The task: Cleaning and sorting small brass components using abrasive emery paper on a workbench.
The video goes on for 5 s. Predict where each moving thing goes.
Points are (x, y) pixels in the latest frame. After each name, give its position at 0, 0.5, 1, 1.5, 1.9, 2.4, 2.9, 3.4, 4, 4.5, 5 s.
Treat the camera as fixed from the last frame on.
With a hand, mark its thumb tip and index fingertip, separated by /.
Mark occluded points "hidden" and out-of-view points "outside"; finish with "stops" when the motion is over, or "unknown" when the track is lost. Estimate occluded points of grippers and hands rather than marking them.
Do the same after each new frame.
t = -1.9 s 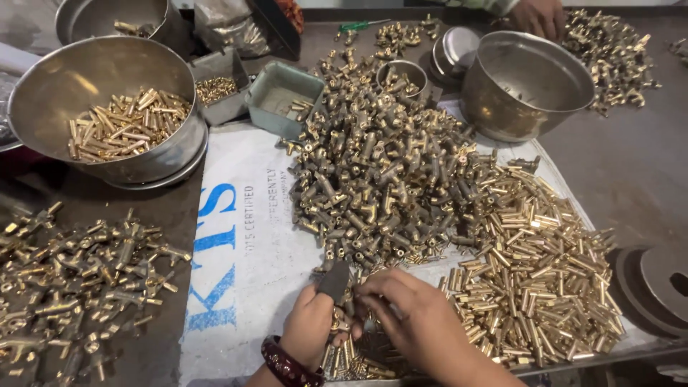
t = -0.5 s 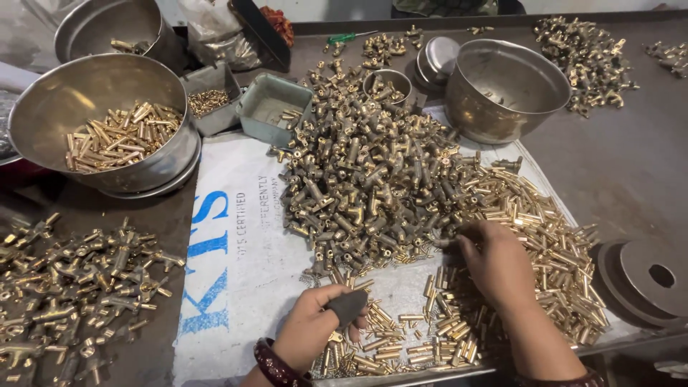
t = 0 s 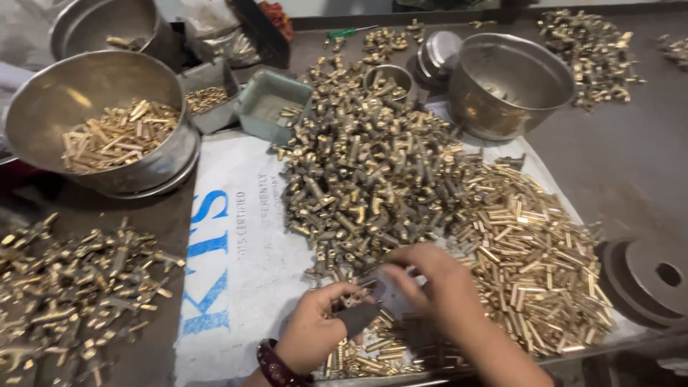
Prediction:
brass valve fitting: (357, 295) (344, 301) (351, 312) (318, 279) (318, 281) (350, 301) (353, 312) (334, 322) (331, 312) (333, 314) (344, 308)
left hand: (360, 316)/(368, 303) (362, 312)/(370, 302) (358, 330)/(371, 303) (332, 291)/(345, 274) (334, 291)/(344, 274) (366, 315)/(375, 295) (369, 334)/(382, 314) (344, 294)/(361, 299) (331, 291)/(349, 285) (338, 291)/(357, 292) (339, 295)/(356, 306)
right hand: (382, 282)/(384, 266) (403, 288)/(404, 276) (363, 316)/(363, 303) (373, 283)/(374, 274) (372, 301)/(377, 289) (374, 300)/(366, 287) (370, 304)/(366, 297) (405, 285)/(404, 276) (381, 314)/(377, 303) (385, 287)/(387, 281) (379, 292)/(374, 279)

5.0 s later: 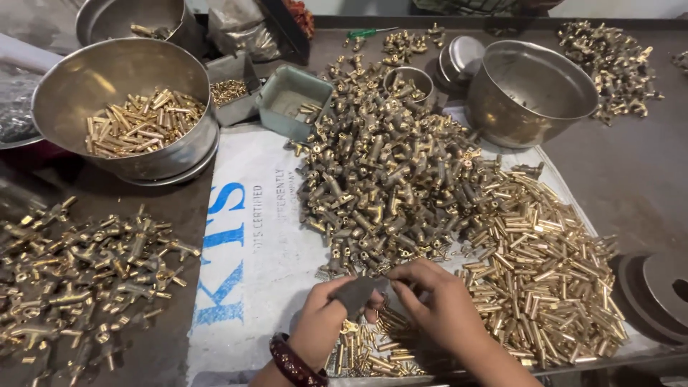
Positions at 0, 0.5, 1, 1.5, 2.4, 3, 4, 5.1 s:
brass valve fitting: (363, 303) (351, 305) (352, 304) (354, 306) (354, 308) (352, 306) (359, 317) (354, 311)
left hand: (359, 289)/(375, 302) (346, 276)/(364, 286) (340, 278)/(347, 278) (343, 281)/(353, 277) (346, 284)/(360, 277) (347, 273)/(368, 285) (360, 282)/(379, 294) (359, 284)/(372, 303)
right hand: (397, 289)/(393, 276) (377, 302)/(378, 290) (370, 299)/(372, 287) (371, 304)/(374, 291) (372, 305)/(375, 294) (377, 303)/(377, 290) (390, 292)/(385, 278) (414, 280)/(410, 272)

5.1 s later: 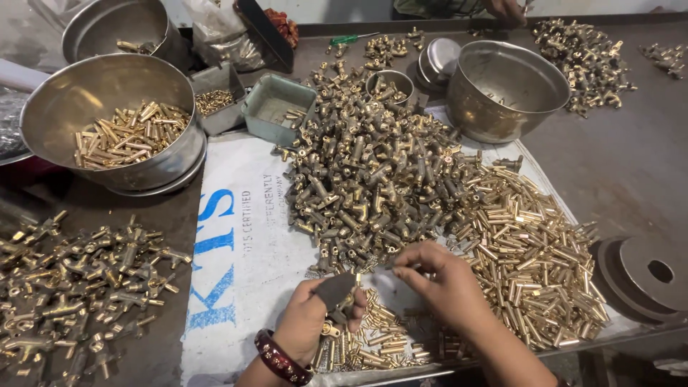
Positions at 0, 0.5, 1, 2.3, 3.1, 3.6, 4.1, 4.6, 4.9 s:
brass valve fitting: hidden hidden hidden (425, 253) (361, 307) (370, 284) (375, 294) (372, 298) (368, 283)
left hand: (346, 281)/(360, 299) (333, 268)/(348, 287) (339, 275)/(356, 285) (337, 277)/(361, 274) (382, 314)/(386, 294) (378, 305)/(393, 281) (381, 312)/(393, 276) (376, 313)/(387, 290) (385, 297)/(389, 281)
right hand: (400, 274)/(396, 267) (388, 312)/(381, 301) (364, 306)/(366, 292) (424, 257)/(428, 237) (430, 306)/(427, 290) (407, 286)/(400, 274) (398, 289)/(397, 273) (387, 303)/(385, 288) (437, 262)/(442, 236)

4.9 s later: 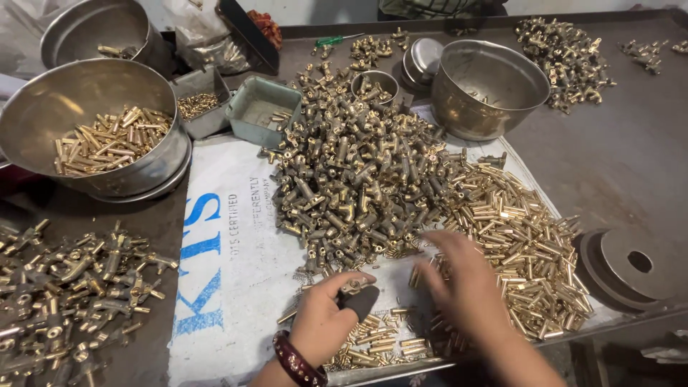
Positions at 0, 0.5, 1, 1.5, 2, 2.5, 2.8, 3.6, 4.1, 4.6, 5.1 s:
brass valve fitting: (354, 286) (355, 291) (359, 294) (371, 300) (368, 328) (354, 305) (350, 307) (361, 326) (343, 300) (335, 289) (344, 296)
left hand: (371, 299)/(375, 283) (370, 303)/(374, 289) (369, 314)/(379, 299) (367, 325)/(378, 297) (371, 307)/(376, 322) (351, 274)/(367, 308) (340, 284)/(353, 296) (369, 284)/(398, 285) (342, 271)/(358, 293) (319, 258)/(341, 278) (335, 266)/(356, 296)
right hand: (421, 263)/(426, 237) (440, 273)/(435, 249) (387, 302)/(380, 289) (389, 279)/(384, 269) (371, 321)/(366, 292) (407, 304)/(408, 294) (367, 307)/(366, 296) (368, 308)/(365, 310) (388, 269)/(387, 255) (373, 308)/(373, 302) (384, 287)/(388, 278)

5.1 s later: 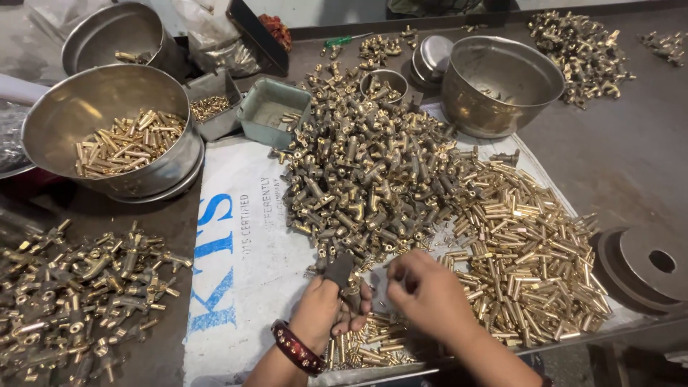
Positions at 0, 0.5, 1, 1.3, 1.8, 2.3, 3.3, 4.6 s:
brass valve fitting: (350, 295) (356, 300) (358, 308) (359, 305) hidden hidden hidden hidden
brass valve fitting: hidden hidden hidden hidden (385, 251) (349, 280) (358, 284) (367, 300)
left hand: (342, 264)/(363, 294) (345, 279)/(359, 291) (353, 281)/(366, 300) (351, 272)/(370, 294) (372, 294)/(369, 268) (359, 301)/(362, 268) (362, 306)/(363, 275) (378, 323)/(388, 313)
right hand: (391, 285)/(395, 277) (370, 300)/(372, 289) (374, 306)/(377, 298) (375, 301)/(380, 292) (396, 237)/(400, 224) (390, 312)/(387, 301) (447, 247)/(444, 237) (383, 297)/(381, 280)

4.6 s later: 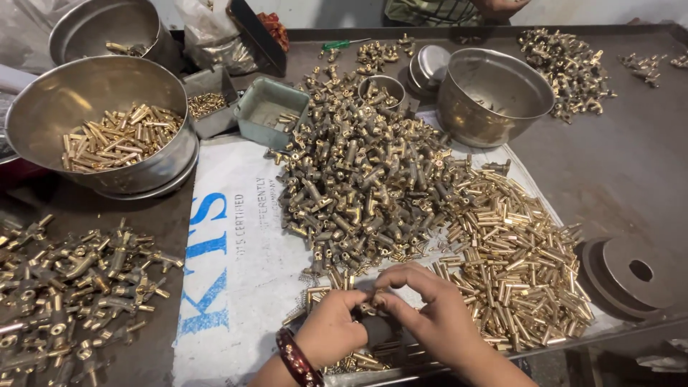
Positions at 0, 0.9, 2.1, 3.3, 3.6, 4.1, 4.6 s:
brass valve fitting: (367, 305) (352, 305) hidden hidden hidden hidden hidden
brass valve fitting: hidden hidden (415, 226) (315, 267) (350, 303) (345, 322) (355, 308)
left hand: (376, 329)/(386, 318) (347, 279)/(364, 300) (359, 291)/(369, 308) (335, 270)/(330, 254) (360, 319)/(365, 290) (351, 333)/(360, 306) (375, 319)/(377, 307)
right hand: (383, 302)/(382, 285) (393, 294)/(389, 284) (412, 247)/(412, 223) (356, 330)/(355, 318) (376, 302)/(374, 292) (378, 330)/(363, 307) (426, 275)/(426, 260)

